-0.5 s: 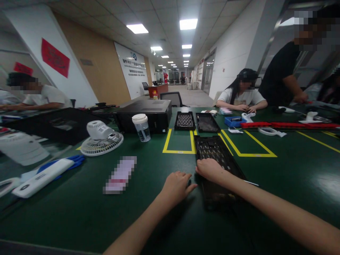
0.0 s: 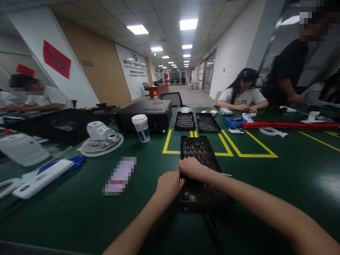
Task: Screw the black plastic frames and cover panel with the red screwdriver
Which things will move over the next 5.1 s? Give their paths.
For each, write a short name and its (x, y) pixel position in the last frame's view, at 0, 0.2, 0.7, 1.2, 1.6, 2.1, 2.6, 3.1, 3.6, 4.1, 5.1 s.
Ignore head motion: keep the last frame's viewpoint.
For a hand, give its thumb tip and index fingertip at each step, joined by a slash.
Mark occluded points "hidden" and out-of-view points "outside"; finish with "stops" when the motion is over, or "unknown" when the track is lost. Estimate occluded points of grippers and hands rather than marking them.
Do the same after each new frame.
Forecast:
red and black screwdriver: (212, 171) (210, 171) (217, 144) (224, 169) (229, 165) (229, 165) (230, 166) (221, 168) (218, 174) (252, 156) (253, 161)
left hand: (183, 179)/(180, 175) (179, 176)/(176, 178) (183, 173)/(181, 171) (200, 193)/(204, 191) (201, 193)/(203, 194) (201, 192)/(202, 191) (199, 187)/(200, 187) (199, 181)/(200, 182) (203, 177)/(202, 177) (200, 176)/(200, 172) (201, 177)/(203, 177)
right hand: (180, 168)/(182, 169) (176, 168)/(180, 168) (199, 144)/(203, 145) (210, 170)/(208, 168) (207, 171)/(205, 168) (205, 169)/(205, 168) (206, 169)/(206, 166) (205, 169)/(205, 166) (203, 178)/(203, 175) (262, 132)/(265, 140) (286, 140)/(281, 149)

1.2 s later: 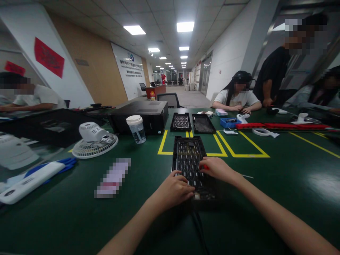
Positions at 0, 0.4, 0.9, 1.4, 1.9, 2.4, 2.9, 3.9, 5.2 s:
red and black screwdriver: (217, 169) (222, 165) (221, 165) (223, 166) (214, 168) (210, 174) (238, 157) (239, 162) (215, 159)
left hand: (192, 194)/(196, 192) (193, 193)/(195, 194) (193, 193)/(194, 192) (192, 187)/(193, 187) (192, 182)/(193, 182) (195, 177)/(194, 178) (192, 177)/(192, 173) (192, 178)/(195, 178) (175, 174)/(171, 174)
right hand: (203, 170)/(201, 169) (200, 171)/(199, 168) (199, 169)/(198, 168) (200, 169)/(200, 167) (198, 170)/(198, 167) (194, 179)/(195, 176) (248, 133)/(250, 141) (267, 141)/(263, 149) (218, 136)/(218, 143)

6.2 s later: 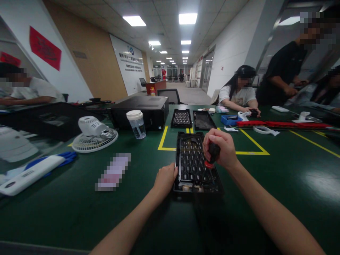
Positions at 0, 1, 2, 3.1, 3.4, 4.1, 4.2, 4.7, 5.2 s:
right hand: (209, 137)/(209, 144) (209, 138)/(210, 145) (206, 142)/(207, 149) (205, 144)/(200, 151) (211, 144)/(203, 151) (210, 143)/(206, 149) (209, 143)/(207, 149) (204, 140)/(210, 148) (203, 139)/(215, 147)

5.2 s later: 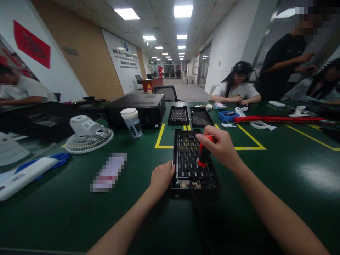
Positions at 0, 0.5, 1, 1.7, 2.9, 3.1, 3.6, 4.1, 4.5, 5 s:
right hand: (198, 135)/(210, 144) (198, 134)/(212, 143) (210, 132)/(213, 144) (210, 136)/(202, 145) (207, 138)/(203, 144) (205, 139)/(201, 145) (203, 141)/(203, 143) (201, 139)/(206, 142) (200, 139)/(207, 143) (198, 139)/(207, 143)

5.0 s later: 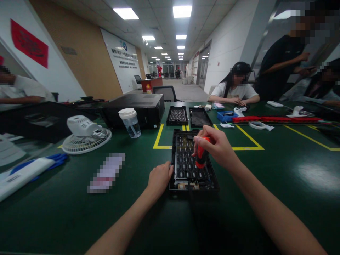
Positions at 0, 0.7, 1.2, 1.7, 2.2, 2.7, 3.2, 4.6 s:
right hand: (195, 139)/(204, 143) (196, 137)/(207, 145) (197, 135)/(209, 145) (197, 135)/(209, 145) (202, 135)/(209, 147) (205, 131)/(202, 136) (207, 132)/(191, 141) (210, 137)/(203, 147)

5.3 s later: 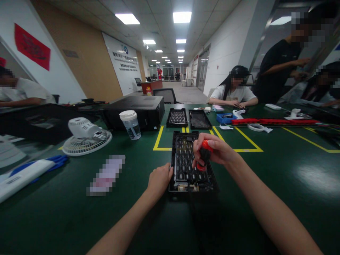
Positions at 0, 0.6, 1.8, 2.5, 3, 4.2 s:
right hand: (207, 143)/(202, 148) (206, 142)/(203, 145) (200, 144)/(206, 144) (198, 141)/(207, 144) (196, 140)/(208, 143) (197, 135)/(211, 145)

